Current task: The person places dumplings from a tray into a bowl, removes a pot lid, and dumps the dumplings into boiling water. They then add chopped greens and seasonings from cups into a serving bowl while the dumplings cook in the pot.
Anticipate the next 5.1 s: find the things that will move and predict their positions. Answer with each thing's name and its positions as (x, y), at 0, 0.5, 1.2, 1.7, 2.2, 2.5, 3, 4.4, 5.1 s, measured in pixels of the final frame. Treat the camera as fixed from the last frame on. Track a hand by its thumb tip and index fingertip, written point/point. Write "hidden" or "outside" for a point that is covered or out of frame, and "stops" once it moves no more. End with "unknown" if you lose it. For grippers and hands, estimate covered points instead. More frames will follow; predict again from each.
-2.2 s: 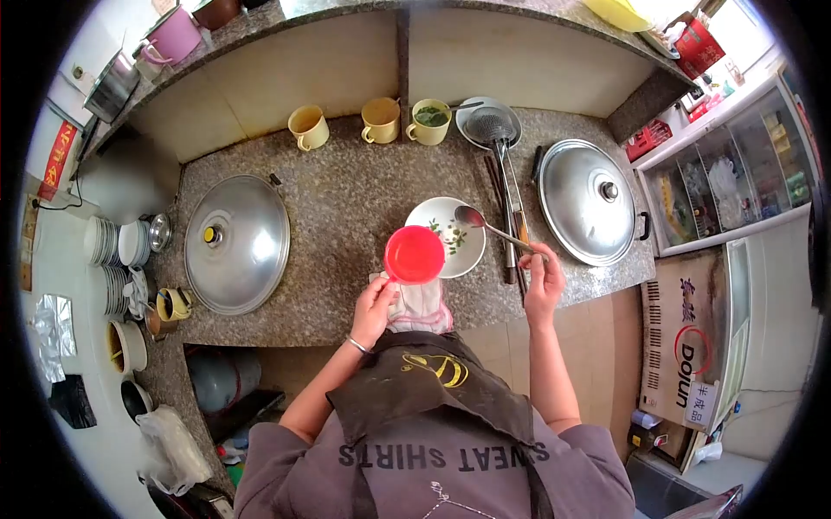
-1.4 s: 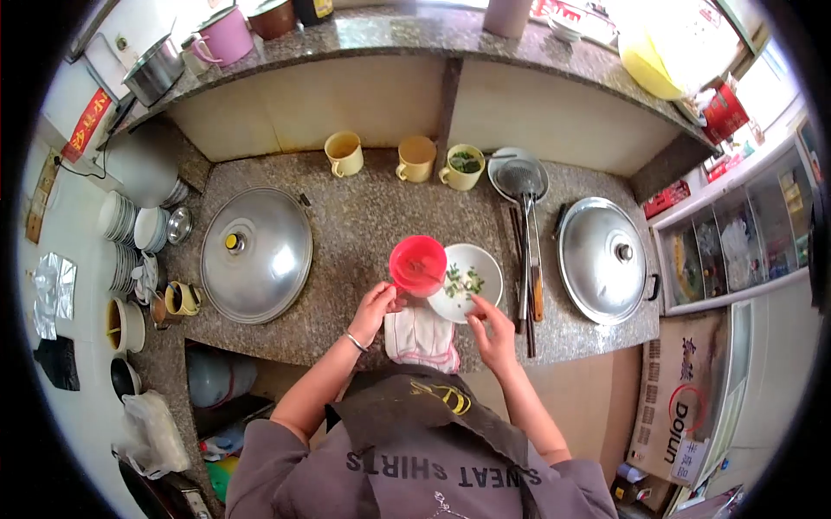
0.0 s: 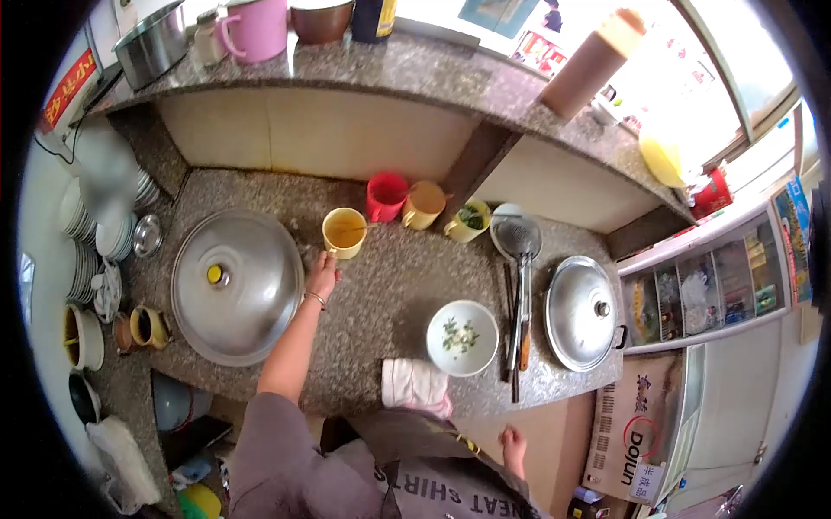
yellow cup of oil: (344, 231) (381, 355) (437, 363) (442, 365) (441, 361) (426, 364) (418, 364) (342, 194) (342, 194)
metal spoon: (353, 230) (399, 365) (501, 373) (492, 377) (504, 368) (517, 359) (477, 369) hidden hidden
left hand: (329, 253)/(334, 257) (360, 388)/(365, 389) (416, 395)/(417, 400) (421, 394)/(422, 399) (420, 391)/(421, 392) (406, 393)/(408, 396) (395, 392)/(399, 394) (281, 280)/(267, 265) (155, 350)/(164, 354)
right hand: (508, 429)/(503, 429) (409, 379)/(414, 358) (540, 394)/(533, 390) (526, 396)/(521, 394) (544, 391)/(538, 387) (548, 387)/(543, 382) (515, 394)/(509, 390) (464, 410)/(469, 402) (426, 400)/(431, 394)

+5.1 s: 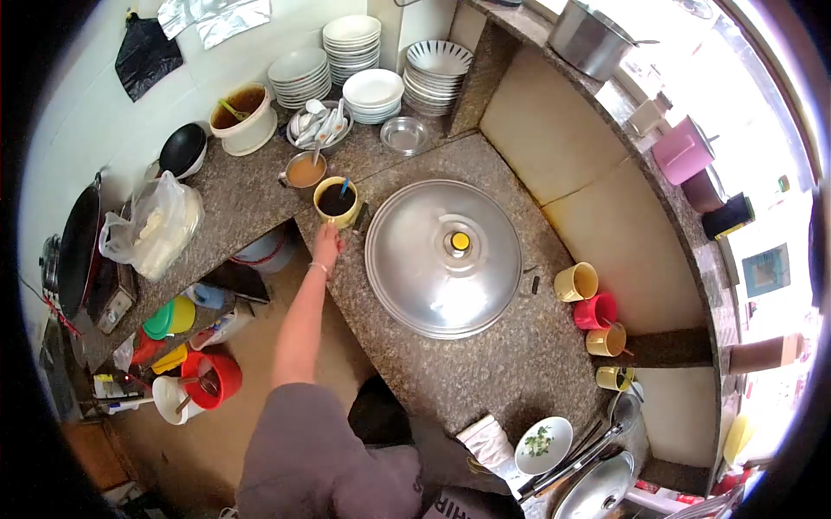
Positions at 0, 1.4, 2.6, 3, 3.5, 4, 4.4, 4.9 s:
yellow cup of dark sauce: (336, 201) (550, 452) (512, 459) (522, 467) (492, 451) (436, 406) (332, 264) (333, 214)
black spoon with blue handle: (344, 188) (582, 489) (568, 510) (564, 508) (575, 500) (461, 459) (344, 282) hidden
left hand: (331, 223)/(336, 234) (525, 458)/(516, 459) (485, 470)/(479, 473) (495, 476)/(489, 478) (462, 463)/(457, 468) (396, 418)/(396, 423) (310, 289)/(315, 293) (320, 228)/(321, 235)
right hand: (490, 465)/(492, 463) (570, 480)/(565, 481) (554, 503)/(552, 502) (562, 501)/(556, 503) (557, 502)/(558, 501) (463, 449)/(471, 436) (456, 424)/(467, 413) (479, 499)/(485, 496)

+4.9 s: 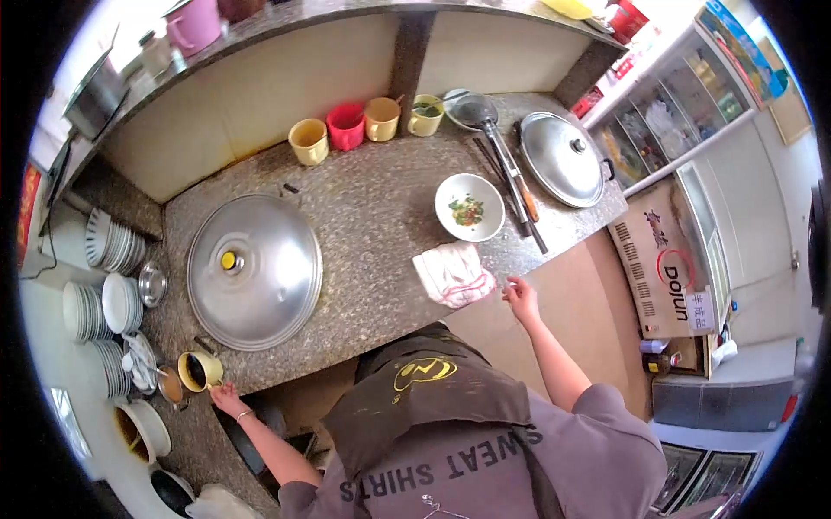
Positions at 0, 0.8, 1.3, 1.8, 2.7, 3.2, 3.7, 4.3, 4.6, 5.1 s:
wire strainer with wooden handle: (500, 151) (499, 148) (563, 136) (629, 165) (627, 181) (583, 158) (579, 159) (596, 179) (589, 181) (596, 183)
steel pot lid with steel knob: (562, 158) (562, 158) (562, 158) (562, 158) (572, 129) (481, 194) (439, 251) (432, 262) stops
left hand: (211, 385)/(218, 386) (348, 325)/(354, 331) (466, 274)/(446, 278) (596, 168)/(589, 158) (605, 114)/(602, 101) (529, 166)/(521, 148) (484, 234)/(470, 218) (471, 251)/(457, 236) (468, 254)/(453, 238) (468, 256)/(452, 242)
right hand: (507, 288)/(507, 280) (527, 200)/(530, 190) (570, 209)/(571, 205) (633, 219)/(631, 216) (636, 206)/(634, 204) (604, 183)/(603, 173) (599, 178)/(597, 174) (609, 188)/(607, 192) stops

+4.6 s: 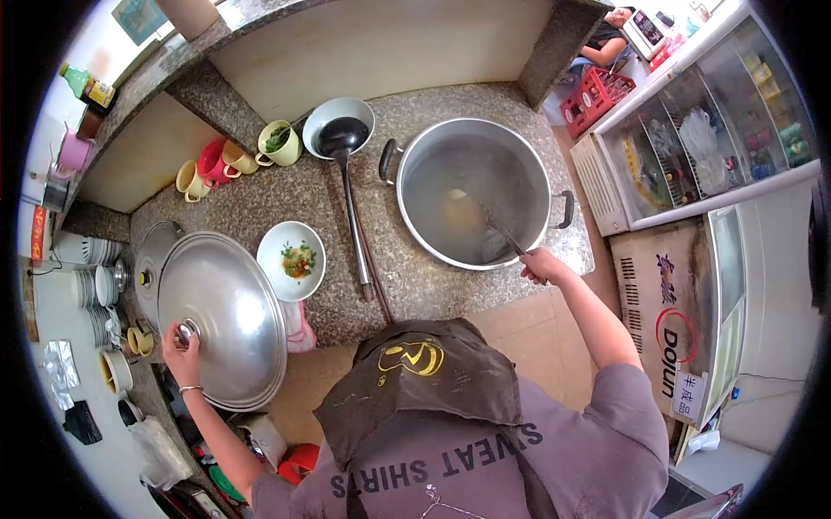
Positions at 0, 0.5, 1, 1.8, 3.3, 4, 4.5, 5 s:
wire strainer with wooden handle: (500, 234) (497, 244) (510, 200) (501, 239) (480, 204) (456, 215) (484, 207) (440, 165)
left hand: (190, 338)/(178, 324) (192, 339)/(181, 326) (194, 340)/(182, 326) (194, 353)/(183, 340) (196, 355)/(184, 343) (194, 353)/(183, 341) (196, 350)/(184, 339) (187, 351)/(176, 338)
right hand: (522, 258)/(523, 266) (517, 260)/(516, 270) (527, 231)/(527, 240) (519, 263)/(521, 275) (483, 236)/(483, 239) (475, 245)/(472, 252) (483, 256)/(483, 253) (455, 267)/(473, 239)

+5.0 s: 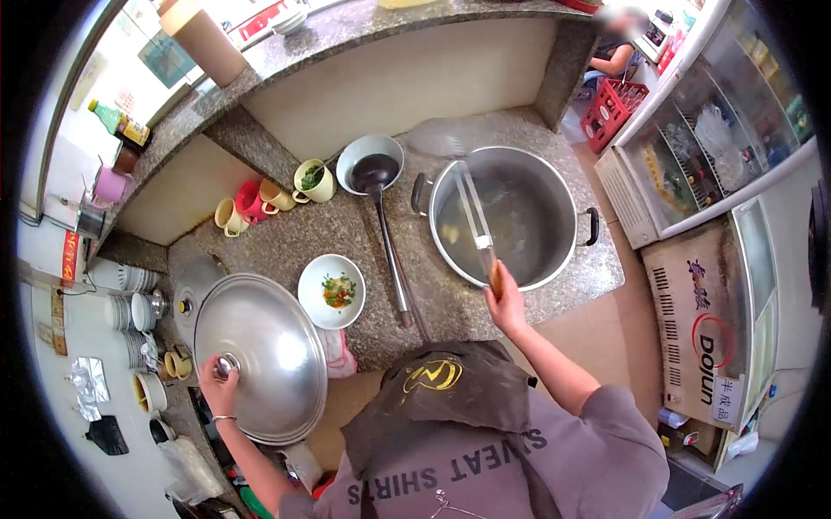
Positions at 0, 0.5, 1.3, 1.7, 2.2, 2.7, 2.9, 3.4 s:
wire strainer with wooden handle: (467, 195) (391, 205) (396, 212) stops
steel pot lid with steel knob: (260, 358) (328, 281) (462, 232) (507, 216) stops
left hand: (231, 373)/(219, 360) (308, 286)/(302, 262) (531, 203)/(535, 191) (532, 213)/(535, 199) (542, 218)/(541, 195) (665, 298)/(663, 292) (671, 231)/(667, 228) (665, 158)/(660, 155)
right hand: (487, 290)/(502, 262) (433, 287)/(440, 261) (616, 245)/(615, 237) (657, 340)/(651, 338) (561, 471)/(558, 473) (737, 283)/(734, 280) (807, 243)/(802, 244) (764, 108)/(759, 109)

